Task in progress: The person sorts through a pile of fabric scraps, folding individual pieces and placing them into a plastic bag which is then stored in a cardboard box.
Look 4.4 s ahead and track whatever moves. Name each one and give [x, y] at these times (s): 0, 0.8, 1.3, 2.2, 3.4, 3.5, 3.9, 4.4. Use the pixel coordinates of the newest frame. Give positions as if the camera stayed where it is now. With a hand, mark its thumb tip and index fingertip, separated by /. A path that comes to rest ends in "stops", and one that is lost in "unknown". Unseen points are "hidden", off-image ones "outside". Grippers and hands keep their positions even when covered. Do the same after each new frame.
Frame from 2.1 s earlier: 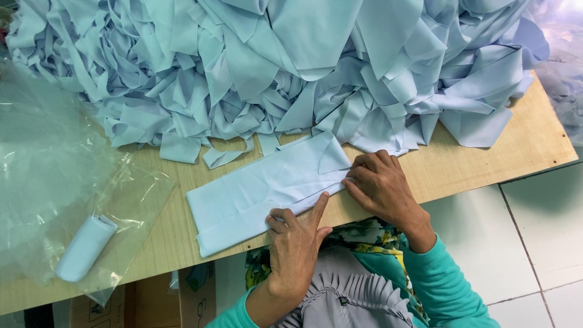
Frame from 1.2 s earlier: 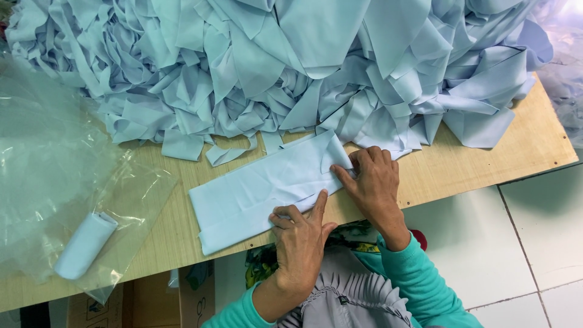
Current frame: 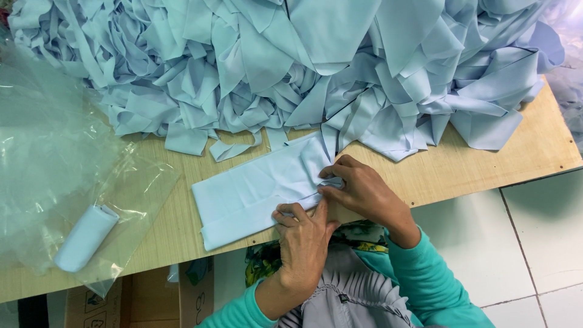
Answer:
left hand: [336, 222]/[315, 194] [340, 223]/[319, 197] [340, 224]/[326, 185] [342, 223]/[324, 186] [341, 223]/[322, 180] [342, 223]/[322, 181] [327, 215]/[312, 185] [310, 205]/[307, 190]
right hand: [322, 190]/[322, 175] [336, 191]/[326, 173] [332, 185]/[330, 180] [335, 193]/[326, 185] [329, 191]/[345, 181] [329, 192]/[343, 181] [330, 195]/[335, 189] [324, 198]/[327, 195]

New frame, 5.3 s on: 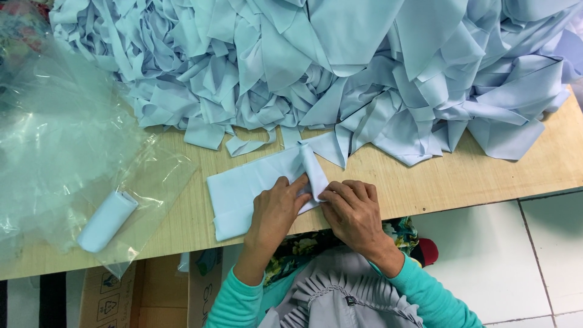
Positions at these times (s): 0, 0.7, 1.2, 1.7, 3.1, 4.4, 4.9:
light blue fabric piece: [266, 189] [260, 189] [261, 189] [259, 192] [261, 187] [247, 194] [257, 192]
left hand: [310, 194]/[307, 178] [294, 184]/[294, 162] [286, 175]/[282, 164] [310, 231]/[297, 210] [277, 209]/[267, 197] [314, 212]/[288, 201] [298, 229]/[295, 220]
right hand: [324, 200]/[322, 197] [317, 201]/[317, 201] [315, 201]/[309, 197] [310, 202]/[303, 195] [310, 201]/[302, 194] [297, 190]/[292, 191] [311, 220]/[296, 210]

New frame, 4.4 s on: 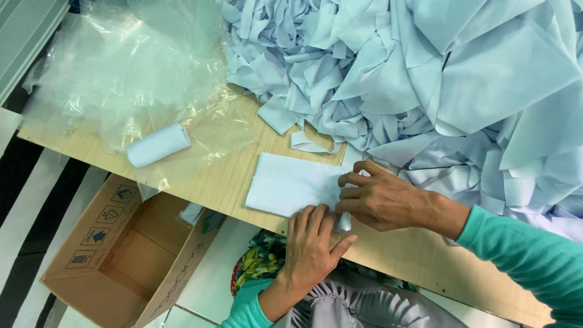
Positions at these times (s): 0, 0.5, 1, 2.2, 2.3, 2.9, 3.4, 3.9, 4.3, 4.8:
light blue fabric piece: [301, 189] [308, 191] [316, 202] [317, 198] stops
left hand: [356, 238]/[333, 215] [329, 243]/[331, 234] [319, 259]/[315, 246] [306, 238]/[309, 224] [303, 238]/[308, 225] [306, 235]/[304, 226] [302, 240]/[291, 227] [300, 238]/[296, 226] [295, 233]/[297, 224] [301, 233]/[304, 225]
right hand: [349, 209]/[342, 208] [346, 243]/[337, 226] [335, 252]/[322, 243] [341, 227]/[328, 210] [339, 225]/[329, 209] [334, 223]/[322, 217] [337, 222]/[321, 218] [337, 225]/[326, 205] [338, 219]/[329, 204] [338, 215]/[334, 208]

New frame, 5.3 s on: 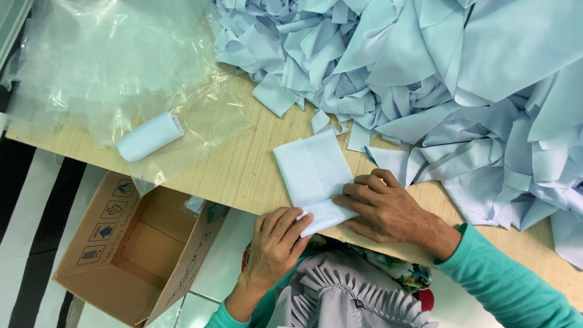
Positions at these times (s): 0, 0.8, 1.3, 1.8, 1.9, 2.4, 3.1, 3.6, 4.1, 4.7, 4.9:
left hand: [310, 232]/[308, 216] [303, 230]/[301, 214] [302, 219]/[300, 210] [302, 219]/[303, 205] [303, 219]/[305, 206] [313, 221]/[305, 207] [302, 210]/[298, 199] [306, 207]/[286, 195] [300, 207]/[286, 202] [297, 203]/[283, 198] [301, 201]/[307, 198]
right hand: [344, 225]/[336, 197] [348, 217]/[336, 201] [345, 207]/[336, 196] [349, 193]/[347, 178] [344, 209]/[342, 194] [340, 215]/[334, 191] [348, 201]/[342, 187] [342, 192]/[338, 179] [342, 193]/[337, 180] [340, 192]/[337, 177] [341, 188]/[342, 173]

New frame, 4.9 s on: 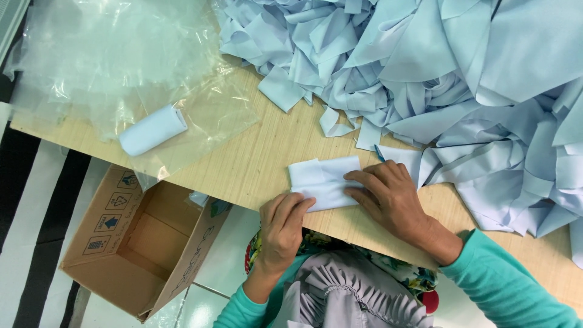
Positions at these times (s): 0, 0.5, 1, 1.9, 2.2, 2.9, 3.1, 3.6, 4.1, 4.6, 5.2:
light blue fabric piece: [326, 184] [326, 183] [327, 194] [329, 185] [334, 180] [347, 187] [336, 186] [272, 171] [253, 181] [285, 141] [302, 127]
clear plastic bag: [189, 125] [189, 125] [189, 125] [189, 125] [189, 125] [189, 125] [189, 125] [189, 125] [189, 125] [191, 132] [222, 156]
light blue fabric roll: [153, 130] [153, 130] [153, 130] [153, 130] [153, 130] [153, 130] [153, 130] [153, 130] [153, 130] [155, 135] [192, 142]
left hand: [306, 203]/[311, 200] [319, 211]/[314, 193] [304, 208]/[305, 195] [317, 201]/[313, 179] [307, 193]/[315, 174] [333, 207]/[338, 186] [325, 209]/[326, 185] [267, 199]/[259, 176] [220, 188]/[236, 185] [239, 175]/[225, 141] [269, 186]/[259, 174]
right hand: [348, 191]/[349, 175] [343, 203]/[338, 183] [347, 199]/[341, 188] [341, 173]/[341, 166] [352, 169]/[346, 159] [346, 202]/[340, 187] [338, 204]/[330, 187] [277, 184]/[273, 178] [268, 167]/[266, 150] [294, 144]/[296, 113] [314, 132]/[315, 110]

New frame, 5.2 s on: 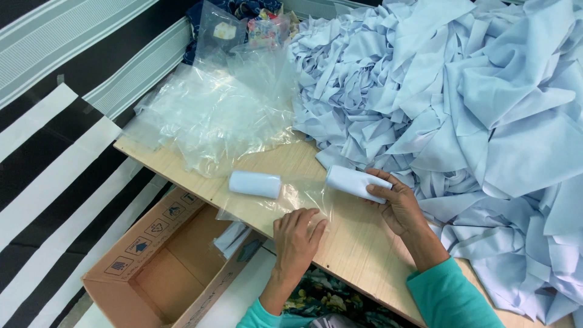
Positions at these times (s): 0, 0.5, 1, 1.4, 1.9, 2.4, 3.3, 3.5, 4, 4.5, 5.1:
light blue fabric piece: [358, 184] [367, 200] [351, 209] [344, 214] [344, 223] [331, 226] [308, 227] [304, 221] [299, 216] [296, 220] [287, 224]
clear plastic bag: [276, 200] [276, 200] [281, 201] [312, 210] [318, 213] [317, 213] [315, 215] [311, 214] [313, 211] stops
light blue fabric roll: [255, 184] [254, 185] [259, 187] [291, 196] [291, 196] [291, 195] [291, 197] [291, 195] [290, 192] [287, 198] [278, 207]
left hand: [325, 223]/[318, 213] [322, 211]/[318, 210] [337, 211]/[335, 210] [378, 223]/[376, 221] [308, 218]/[312, 195] [315, 230]/[311, 193] [324, 232]/[312, 194] [325, 232]/[312, 191] [328, 233]/[309, 188] [302, 191]/[295, 176] [309, 193]/[304, 189]
right hand: [368, 188]/[369, 174] [378, 203]/[378, 186] [361, 212]/[359, 196] [364, 221]/[358, 207] [356, 221]/[352, 208] [340, 226]/[342, 216] [330, 229]/[324, 207] [328, 230]/[319, 203] [339, 227]/[326, 196] [393, 179]/[389, 169] [353, 200]/[354, 190]

